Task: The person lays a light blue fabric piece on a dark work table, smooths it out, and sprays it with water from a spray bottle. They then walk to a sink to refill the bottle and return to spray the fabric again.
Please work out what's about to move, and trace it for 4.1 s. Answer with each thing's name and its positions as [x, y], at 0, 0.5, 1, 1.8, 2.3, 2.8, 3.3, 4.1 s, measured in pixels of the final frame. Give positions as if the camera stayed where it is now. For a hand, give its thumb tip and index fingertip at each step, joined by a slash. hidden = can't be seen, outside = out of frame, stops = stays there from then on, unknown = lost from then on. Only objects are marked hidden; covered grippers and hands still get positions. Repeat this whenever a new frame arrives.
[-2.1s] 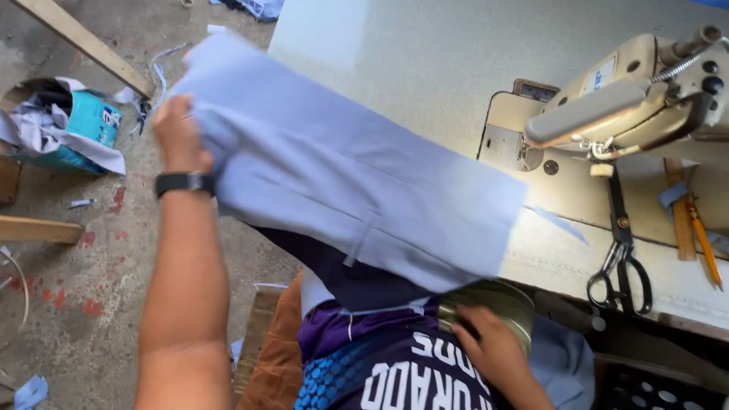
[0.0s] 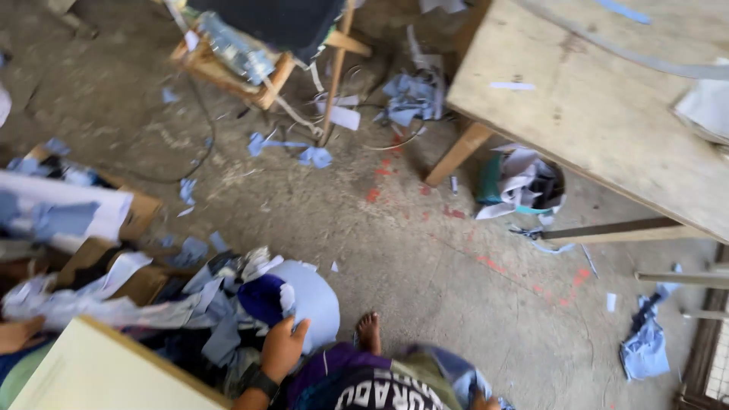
light blue and navy garment panel with pocket: [305, 302] [318, 194] [315, 20] outside outside outside outside outside
crumpled light blue and navy fabric piece: hidden [444, 231] [408, 57] outside outside outside stops
left hand: [307, 318]/[298, 331] [317, 204]/[297, 223] [314, 36]/[311, 56] outside outside outside outside outside

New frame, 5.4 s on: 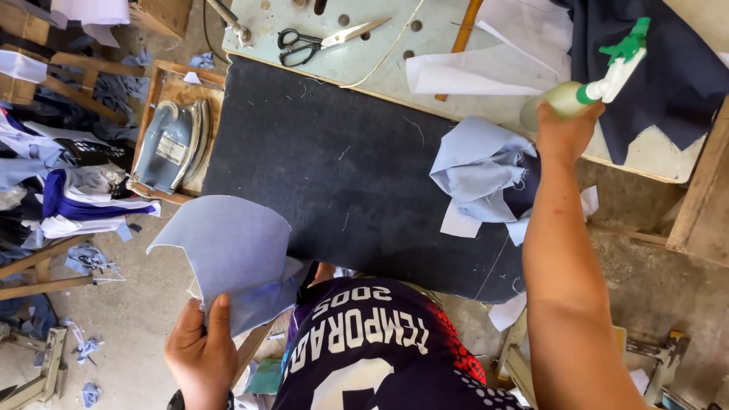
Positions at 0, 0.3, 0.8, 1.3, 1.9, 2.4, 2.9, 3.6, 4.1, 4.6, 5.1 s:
light blue and navy garment panel with pocket: [239, 262] [245, 256] [304, 204] [266, 157] [357, 220] [349, 217] [360, 229] [396, 156] [399, 178] [392, 181] [396, 185]
left hand: [222, 299]/[223, 318] [237, 293]/[219, 328] [270, 292]/[275, 302] [144, 171]/[153, 180] [276, 197]/[271, 198] [270, 196]/[274, 185] [263, 174]/[263, 178] [273, 166]/[271, 165] [276, 185]/[279, 190] [283, 196]/[284, 199] [286, 207]/[278, 204]
right hand: [545, 99]/[591, 95] [537, 112]/[607, 117] [321, 270]/[319, 232] [447, 231]/[447, 222] [399, 245]/[403, 237] [417, 237]/[418, 236] [461, 247]/[463, 245] [506, 249]/[508, 246] [496, 243]/[487, 256] [499, 272]/[494, 270] [502, 280]/[511, 277]

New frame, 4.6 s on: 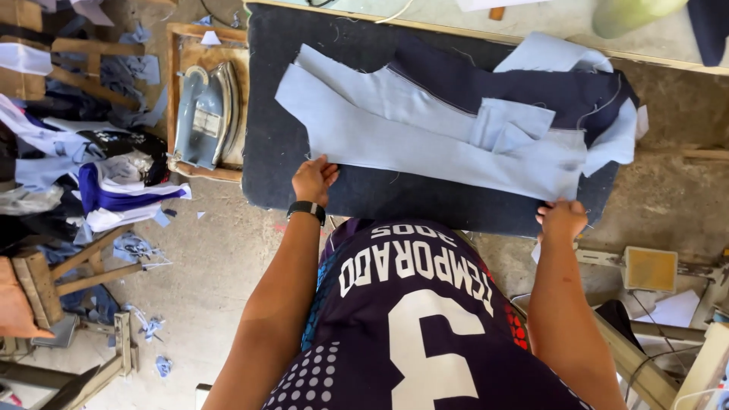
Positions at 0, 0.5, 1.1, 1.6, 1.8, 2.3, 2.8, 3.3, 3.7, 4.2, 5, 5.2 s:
light blue and navy garment panel with pocket: [439, 123] [442, 127] [437, 128] [440, 128] [442, 129] [444, 130] [445, 131] [436, 129] [433, 131] [418, 138] [428, 134] [431, 134]
left hand: [322, 156]/[323, 160] [326, 168]/[317, 166] [361, 189]/[360, 163] [361, 210]/[359, 183] [360, 212]/[355, 185] [368, 207]/[367, 176] [367, 211]/[364, 179] [368, 207]/[363, 177] [355, 205]/[349, 174] [356, 207]/[351, 174] [364, 214]/[362, 180] [370, 210]/[370, 177]
right hand: [565, 205]/[558, 204] [568, 213]/[578, 209] [413, 148]/[422, 132] [400, 154]/[415, 138] [397, 159]/[412, 145] [394, 165]/[395, 163] [397, 172]/[398, 167] [396, 158]/[400, 150] [397, 154]/[406, 153] [374, 176]/[371, 159] [377, 209]/[388, 182] [379, 210]/[389, 184]

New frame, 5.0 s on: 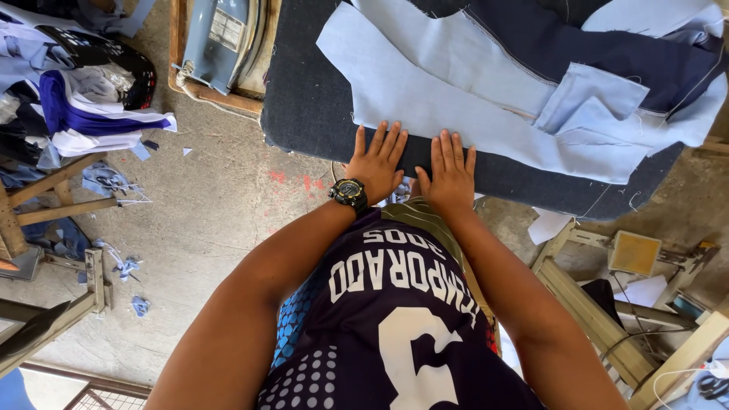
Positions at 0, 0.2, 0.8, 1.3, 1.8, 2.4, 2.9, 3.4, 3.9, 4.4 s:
crumpled light blue and navy fabric piece: [655, 16] [655, 16] [655, 16] [655, 16] [655, 16] [655, 16] [655, 16] [655, 16] [655, 16] [657, 1]
left hand: [402, 170]/[406, 131] [409, 167]/[415, 129] [403, 169]/[411, 133] [374, 162]/[367, 123] [375, 163]/[366, 121] [414, 136]/[363, 121] [441, 136]/[366, 118] stops
right hand: [417, 166]/[435, 137] [418, 168]/[435, 140] [414, 164]/[430, 134] [414, 168]/[442, 138] [475, 170]/[512, 154] [590, 180]/[626, 179] [604, 193]/[603, 202] [616, 179]/[629, 180] [629, 39]/[628, 44] outside

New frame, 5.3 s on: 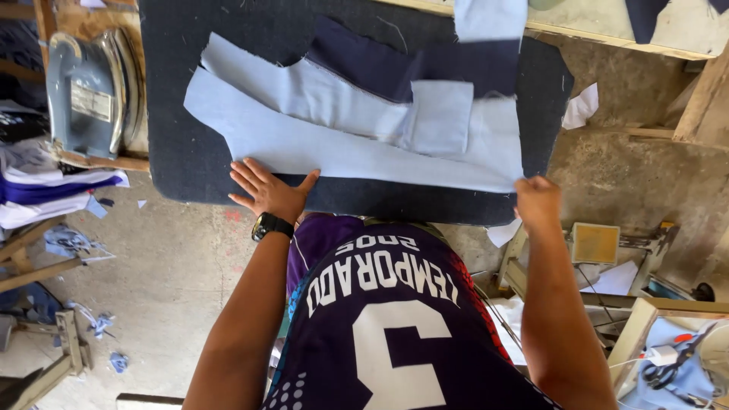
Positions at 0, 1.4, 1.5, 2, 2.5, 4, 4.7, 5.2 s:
light blue and navy garment panel with pocket: [370, 114] [365, 116] [371, 116] [374, 117] [380, 110] [368, 108] [354, 113] [352, 110]
left hand: [321, 170]/[246, 159] [368, 209]/[359, 169] [378, 213]/[371, 173] [388, 211]/[378, 169] [390, 212]/[386, 173] [390, 211]/[390, 172] [376, 215]/[379, 178] [367, 208]/[363, 172]
right hand: [519, 183]/[516, 188] [431, 164]/[435, 149] [434, 177]/[438, 163] [502, 180]/[510, 179] [519, 164]/[527, 161] [396, 210]/[400, 175] [441, 210]/[458, 178] [473, 202]/[496, 174]

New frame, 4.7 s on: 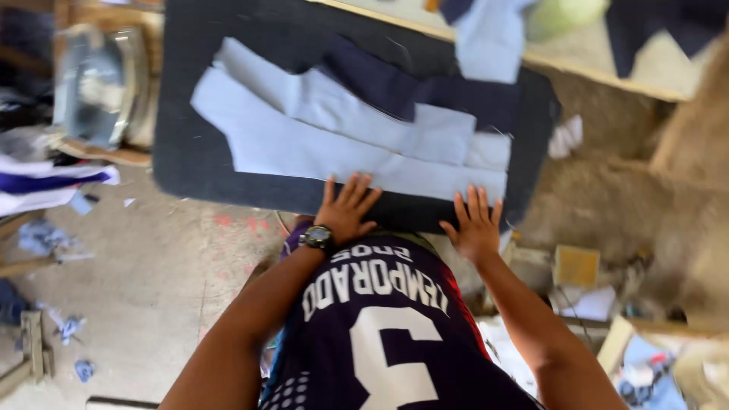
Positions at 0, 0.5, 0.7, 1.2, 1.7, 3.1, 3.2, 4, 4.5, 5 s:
left hand: [374, 225]/[380, 189] [367, 217]/[365, 182] [361, 215]/[356, 180] [362, 214]/[354, 179] [322, 194]/[298, 164] [292, 187]/[268, 162] [287, 181]/[258, 160] [308, 200]/[294, 172] [296, 189]/[267, 172] [285, 170]/[237, 175]
right hand: [438, 223]/[455, 193] [468, 217]/[491, 191] [474, 212]/[495, 192] [469, 220]/[488, 199] [475, 220]/[492, 198] [329, 211]/[324, 173] stops

